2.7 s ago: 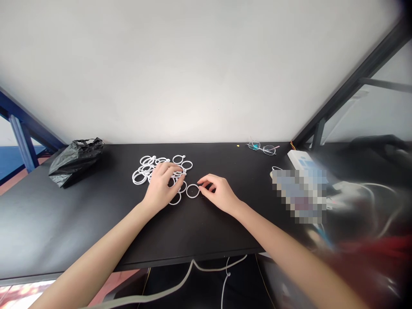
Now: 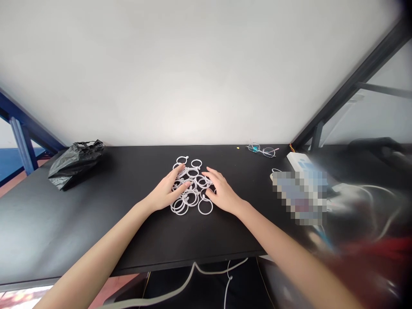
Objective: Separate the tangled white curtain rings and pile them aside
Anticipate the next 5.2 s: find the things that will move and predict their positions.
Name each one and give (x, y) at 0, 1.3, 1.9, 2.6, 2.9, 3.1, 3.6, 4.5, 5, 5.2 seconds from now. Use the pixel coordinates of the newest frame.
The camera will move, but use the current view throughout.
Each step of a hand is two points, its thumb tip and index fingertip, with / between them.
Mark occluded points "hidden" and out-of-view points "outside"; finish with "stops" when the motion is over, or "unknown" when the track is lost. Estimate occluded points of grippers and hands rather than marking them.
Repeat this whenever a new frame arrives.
bunch of white curtain rings: hidden (180, 176) (174, 175) (191, 187) (183, 179) (183, 181) (185, 183) (187, 183) (183, 180) (180, 175)
left hand: (188, 183)/(185, 164) (185, 176)/(183, 180) (178, 170)/(175, 164) (189, 180)/(197, 172) (176, 169)/(189, 161) (177, 168)/(192, 166) (176, 165)/(193, 169) (175, 165)/(193, 170) (169, 162)/(189, 170) (186, 179)/(197, 186)
right hand: (209, 188)/(201, 174) (199, 193)/(198, 188) (202, 185)/(201, 187) (203, 184)/(197, 180) (200, 190)/(195, 187) (203, 184)/(200, 182) (203, 184)/(201, 182) (202, 185)/(198, 186) (203, 185)/(199, 187) (196, 191)/(193, 197)

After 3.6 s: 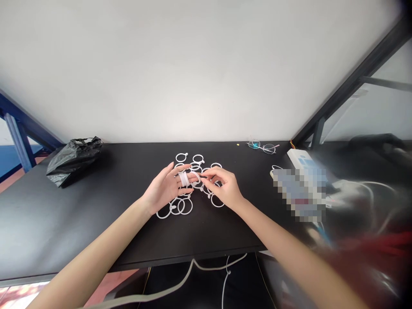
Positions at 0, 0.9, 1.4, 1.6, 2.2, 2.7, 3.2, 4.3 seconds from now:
bunch of white curtain rings: (184, 179) (185, 180) (181, 177) (178, 171) (196, 192) (195, 187) (203, 184) (197, 193)
left hand: (175, 162)/(192, 166) (174, 162)/(192, 167) (168, 159)/(188, 166) (184, 176)/(196, 182) (211, 221)/(216, 215) (198, 199)/(213, 211) (202, 193)/(182, 201) (192, 195)/(194, 195)
right hand: (202, 180)/(200, 178) (201, 182)/(197, 183) (202, 182)/(198, 184) (195, 188)/(192, 194) (194, 186)/(190, 181) (202, 192)/(195, 189) (198, 187)/(200, 180) (185, 208)/(194, 211)

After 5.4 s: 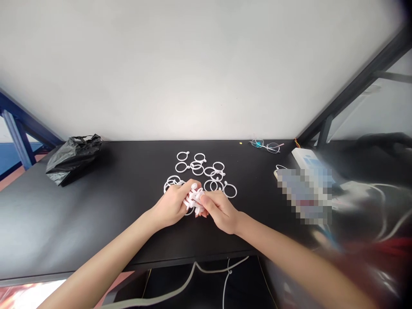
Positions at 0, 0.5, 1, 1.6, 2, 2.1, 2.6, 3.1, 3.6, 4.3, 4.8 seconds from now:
bunch of white curtain rings: (194, 199) (186, 189) (131, 176) stops
bunch of white curtain rings: hidden hidden (173, 183) (173, 183) (173, 183) (173, 183) (179, 184) (198, 172) (201, 173) (193, 164) (197, 167)
white curtain ring: hidden hidden (188, 205) (188, 205) (188, 205) (188, 205) (188, 205) (188, 205) (188, 205) (190, 207) (201, 171)
left hand: (191, 195)/(200, 193) (181, 185)/(185, 188) (132, 174)/(128, 179) (163, 197)/(181, 187) (162, 194)/(172, 187) (162, 194)/(172, 191) (175, 187)/(181, 188) (203, 178)/(206, 164) (200, 166)/(210, 165) (186, 152)/(199, 153) (189, 156)/(202, 157)
right hand: (202, 195)/(202, 216) (208, 185)/(198, 197) (217, 168)/(213, 174) (217, 167)/(214, 174) (216, 167)/(214, 174) (216, 168)/(214, 174) (216, 168)/(213, 175) (216, 165)/(217, 167) (210, 174)/(208, 173) (191, 215)/(196, 219) (213, 173)/(209, 172)

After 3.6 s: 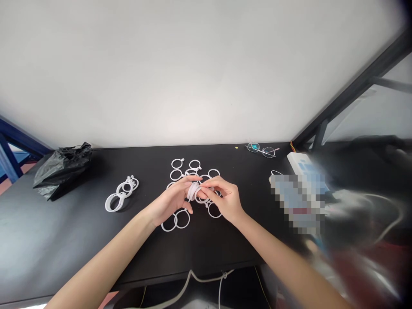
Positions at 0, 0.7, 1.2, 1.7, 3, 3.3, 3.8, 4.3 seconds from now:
bunch of white curtain rings: (194, 191) (185, 181) (190, 185) (196, 196) (198, 194) (200, 204) (196, 199) (196, 199)
white curtain ring: (182, 219) (185, 221) (195, 185) hidden hidden hidden hidden hidden
left hand: (193, 182)/(204, 178) (178, 167)/(193, 165) (182, 171)/(196, 170) (201, 206)/(208, 231) (196, 188)/(206, 187) (200, 198)/(212, 193) (200, 197)/(205, 190) (197, 200)/(206, 194)
right hand: (204, 189)/(201, 188) (185, 230)/(190, 234) (206, 189)/(203, 187) (196, 198)/(195, 205) (194, 206)/(190, 199) (197, 197)/(195, 209) (187, 223)/(190, 204) (187, 211)/(189, 213)

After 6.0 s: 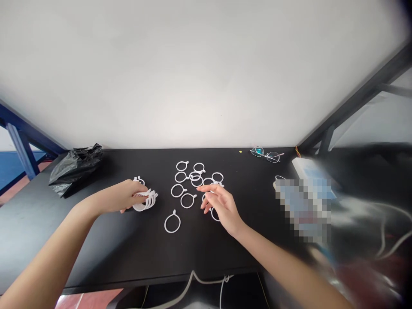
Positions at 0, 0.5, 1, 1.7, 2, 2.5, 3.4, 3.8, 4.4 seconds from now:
white curtain ring: (172, 223) (172, 223) (171, 223) (181, 204) (187, 200) hidden hidden hidden hidden
bunch of white curtain rings: hidden hidden (214, 201) (212, 199) (212, 191) (211, 194) (201, 194) stops
left hand: (145, 199)/(138, 206) (142, 190)/(143, 183) (163, 224)/(174, 223) (180, 199)/(184, 202) (185, 195)/(192, 195) (200, 185)/(203, 178) (202, 193)/(202, 176) (201, 192)/(205, 178) (195, 191)/(200, 169)
right hand: (206, 192)/(201, 193) (208, 190)/(206, 194) (220, 207)/(214, 203) (211, 200)/(213, 197) (213, 188)/(215, 187) (212, 188)/(211, 187) (215, 186)/(216, 187) (213, 191)/(205, 192) (203, 207)/(205, 183)

